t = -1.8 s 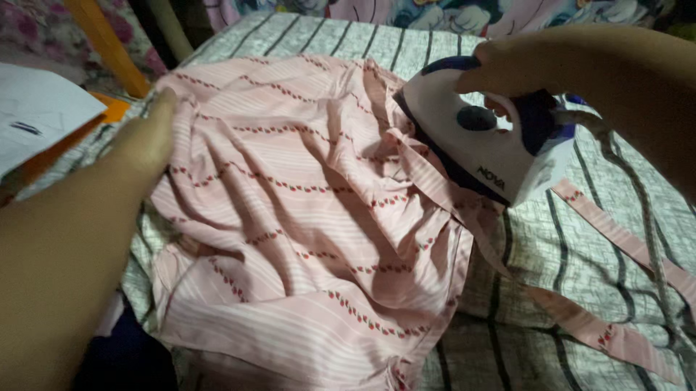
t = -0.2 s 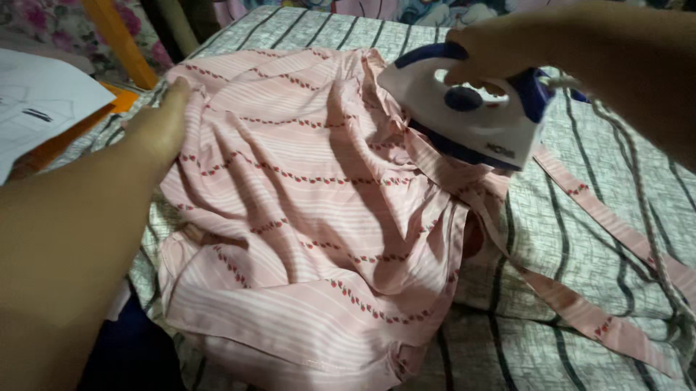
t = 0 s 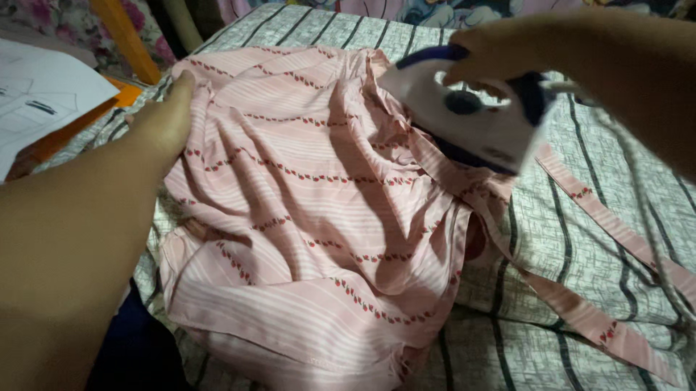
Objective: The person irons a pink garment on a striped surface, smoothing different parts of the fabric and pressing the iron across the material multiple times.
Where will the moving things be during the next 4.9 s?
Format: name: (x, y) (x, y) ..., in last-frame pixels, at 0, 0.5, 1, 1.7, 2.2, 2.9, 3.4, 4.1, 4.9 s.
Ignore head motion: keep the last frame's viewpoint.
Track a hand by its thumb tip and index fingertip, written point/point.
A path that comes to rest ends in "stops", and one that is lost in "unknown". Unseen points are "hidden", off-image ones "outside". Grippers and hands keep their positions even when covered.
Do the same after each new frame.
white and purple clothes iron: (470, 112) (444, 110) (443, 110) (451, 101) (443, 102) (399, 111) (403, 101) (402, 95) (439, 110)
left hand: (189, 75)/(155, 105) (191, 79)/(170, 93) (193, 78)/(175, 89) (194, 76)/(173, 91) (191, 78)/(170, 91) (196, 80)/(173, 94) (195, 77)/(163, 97) (198, 81)/(171, 97) (194, 77)/(162, 101)
right hand: (442, 82)/(461, 72) (413, 80)/(433, 53) (415, 79)/(440, 71) (417, 61)/(445, 54) (415, 75)/(437, 64) (367, 89)/(384, 70) (372, 73)/(398, 74) (375, 66)/(401, 65) (406, 78)/(432, 70)

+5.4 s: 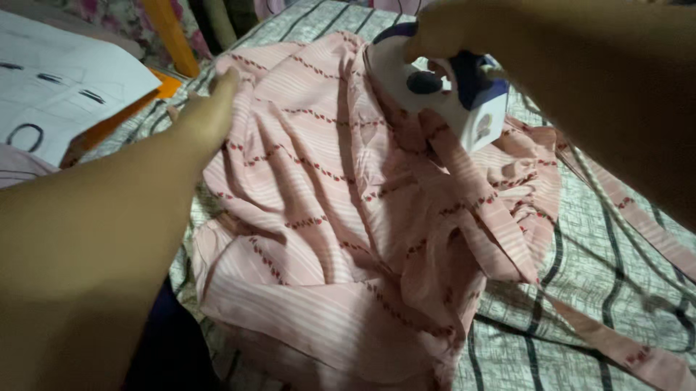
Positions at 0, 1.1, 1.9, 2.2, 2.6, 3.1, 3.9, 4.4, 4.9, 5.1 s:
white and purple clothes iron: (438, 92) (497, 125) (480, 111) (509, 135) (459, 85) (501, 106) (463, 78) (473, 85) (482, 92) (465, 78)
left hand: (233, 72)/(206, 88) (238, 66)/(202, 90) (242, 70)/(215, 94) (239, 72)/(216, 87) (244, 80)/(223, 90) (244, 88)/(235, 83) (248, 83)/(223, 92) (248, 82)/(222, 87) (249, 78)/(223, 86) (254, 84)/(227, 87)
right hand: (408, 59)/(434, 54) (460, 89)/(487, 70) (449, 74)/(483, 67) (482, 95)/(511, 87) (428, 56)/(452, 54) (473, 64)/(495, 64) (431, 45)/(457, 36) (447, 48)/(467, 45) (455, 53)/(478, 45) (437, 44)/(456, 30)

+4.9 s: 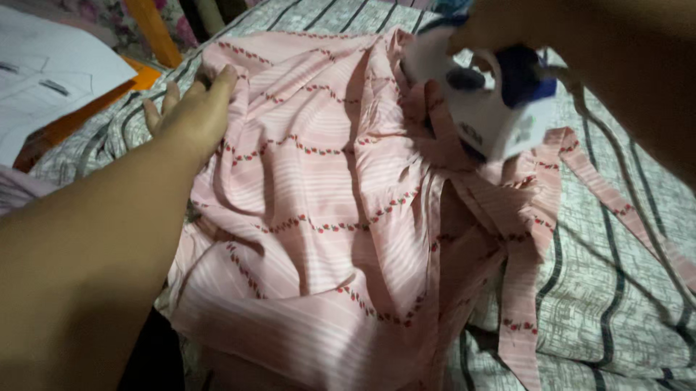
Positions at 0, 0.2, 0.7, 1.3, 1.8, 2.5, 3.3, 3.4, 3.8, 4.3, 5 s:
white and purple clothes iron: (478, 91) (461, 77) (493, 103) (467, 85) (513, 119) (456, 77) (454, 74) (456, 77) (500, 110) (453, 69) (469, 78)
left hand: (232, 74)/(206, 82) (237, 80)/(210, 82) (235, 75)/(205, 85) (238, 84)/(223, 90) (239, 76)/(207, 84) (241, 82)/(229, 93) (242, 81)/(231, 94) (241, 81)/(228, 93) (242, 76)/(224, 87) (240, 83)/(230, 95) (239, 80)/(228, 92)
right hand: (450, 50)/(475, 42) (432, 41)/(452, 27) (465, 60)/(488, 51) (435, 46)/(455, 51) (485, 79)/(517, 73) (440, 59)/(464, 57) (428, 47)/(446, 47) (434, 47)/(453, 48) (487, 67)/(508, 58) (422, 36)/(436, 35) (439, 38)/(456, 42)

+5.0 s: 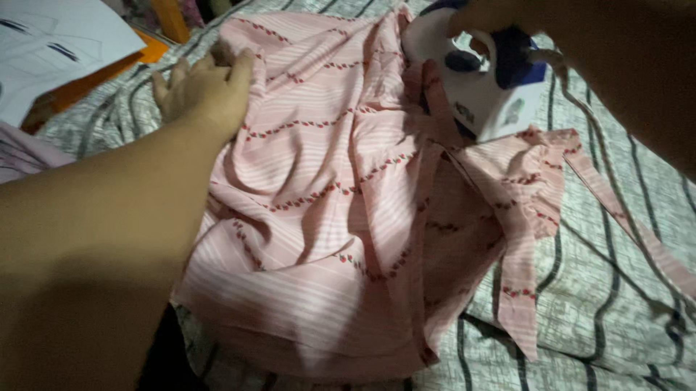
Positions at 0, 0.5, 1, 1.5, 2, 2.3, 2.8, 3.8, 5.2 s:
white and purple clothes iron: (475, 73) (515, 111) outside outside outside outside stops
pink striped garment with ties: (348, 180) (335, 179) (339, 177) (316, 162) (325, 157) (330, 148) (324, 159) (316, 158) (303, 153)
left hand: (247, 57)/(233, 70) (252, 60)/(236, 70) (269, 105)/(256, 111) (256, 103)/(238, 84) (515, 213)/(494, 174) (508, 203)/(502, 197) (492, 236)/(493, 228) (363, 207)/(360, 189) (361, 129)/(351, 130)
right hand: (449, 30)/(465, 36) (489, 68)/(515, 61) outside outside outside outside (559, 194)/(561, 199) (614, 182)/(588, 179) (651, 196)/(615, 191)

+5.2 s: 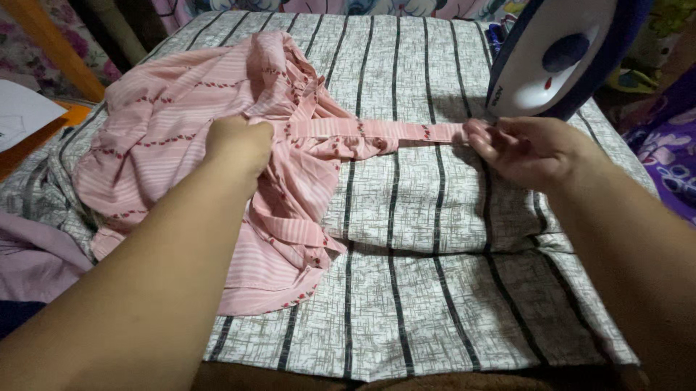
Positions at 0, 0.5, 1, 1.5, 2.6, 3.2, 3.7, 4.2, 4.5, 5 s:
white and purple clothes iron: (561, 56) (560, 62) (506, 128) (432, 113) (472, 144) (483, 127) (494, 163) (442, 131) (469, 179) (522, 181)
pink striped garment with ties: (223, 163) (217, 161) (212, 158) (214, 164) (217, 167) (212, 163) (210, 159) (222, 160) (216, 156) (210, 157)
left hand: (271, 131)/(266, 135) (275, 114)/(256, 122) (277, 118)/(262, 128) (272, 123)/(256, 130) (270, 127)/(250, 132) (269, 126)/(254, 134) (270, 125)/(257, 133) (271, 123)/(252, 129) (269, 123)/(256, 132) (261, 124)/(247, 132)
right hand: (510, 119)/(489, 124) (562, 69)/(594, 54) (490, 105)/(509, 100) (398, 69)/(416, 84) (439, 99)/(467, 115) (462, 87)/(458, 93) (461, 108)/(485, 113) (406, 83)/(431, 103) (436, 121)/(459, 139) (492, 117)/(517, 146)

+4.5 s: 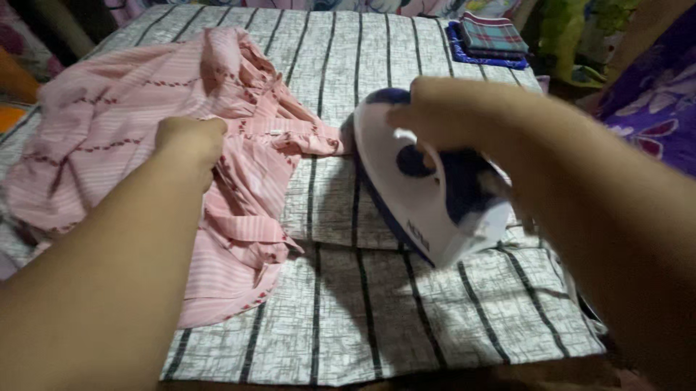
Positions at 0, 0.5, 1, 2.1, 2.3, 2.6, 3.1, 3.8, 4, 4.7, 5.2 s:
white and purple clothes iron: (430, 176) (480, 176) (476, 160) (470, 141) (474, 135) (518, 198) (456, 152) (415, 147) (457, 180) (474, 48) (491, 48)
pink striped garment with ties: (169, 161) (162, 162) (163, 165) (161, 162) (164, 164) (155, 161) (166, 162) (170, 165) (167, 169) (178, 182) (185, 182)
left hand: (226, 123)/(213, 133) (217, 125)/(203, 133) (213, 128)/(195, 134) (215, 121)/(208, 128) (214, 122)/(204, 130) (218, 121)/(212, 128) (216, 121)/(206, 127) (216, 120)/(216, 127) (262, 150)/(263, 148) (349, 249)/(353, 251) (401, 223)/(398, 214)
right hand: (397, 119)/(421, 135) (451, 113)/(476, 141) (459, 94)/(474, 106) (449, 81)/(468, 101) (455, 69)/(470, 86) (507, 137)/(524, 150) (422, 101)/(444, 113) (374, 98)/(401, 98) (424, 144)/(442, 133) (474, 60)/(516, 22) (387, 71)/(412, 41)

